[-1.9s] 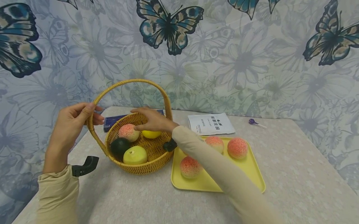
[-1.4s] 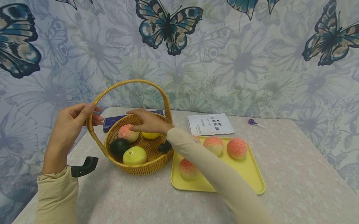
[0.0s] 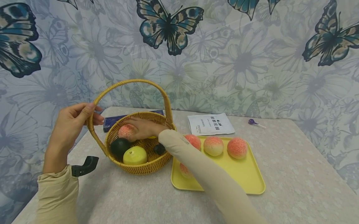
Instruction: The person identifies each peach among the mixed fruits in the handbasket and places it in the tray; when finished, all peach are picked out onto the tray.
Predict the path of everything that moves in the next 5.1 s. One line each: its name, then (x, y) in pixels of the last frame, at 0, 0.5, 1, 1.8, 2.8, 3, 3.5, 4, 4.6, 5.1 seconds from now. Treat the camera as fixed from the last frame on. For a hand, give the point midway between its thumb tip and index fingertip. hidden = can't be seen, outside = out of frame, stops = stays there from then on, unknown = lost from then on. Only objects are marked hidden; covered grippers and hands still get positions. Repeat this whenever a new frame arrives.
pink and cream peach: (127, 133) (127, 133) (127, 133) (133, 134) (142, 135) (143, 136) (141, 134) (140, 130) (142, 135) (146, 134)
right hand: (121, 130) (120, 133) (121, 135) (128, 131) (134, 132) (134, 134) (132, 133) (132, 129) (135, 133) (139, 130)

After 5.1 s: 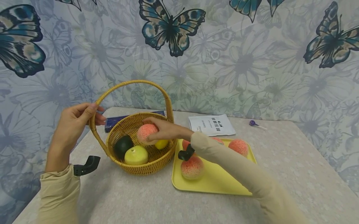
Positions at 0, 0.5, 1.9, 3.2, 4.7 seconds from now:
pink and cream peach: (148, 134) (153, 132) (161, 137) (173, 141) (195, 145)
right hand: (140, 130) (147, 127) (158, 131) (170, 136) (191, 140)

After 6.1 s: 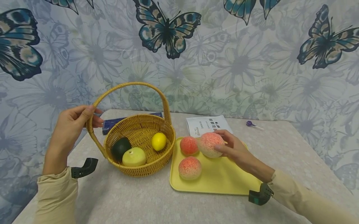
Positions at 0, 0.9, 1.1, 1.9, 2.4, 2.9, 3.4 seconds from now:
pink and cream peach: (212, 145) (216, 152) (216, 155) (216, 164) (216, 165) (215, 167) hidden
right hand: (208, 139) (212, 146) (213, 148) (212, 156) (211, 159) (211, 161) unknown

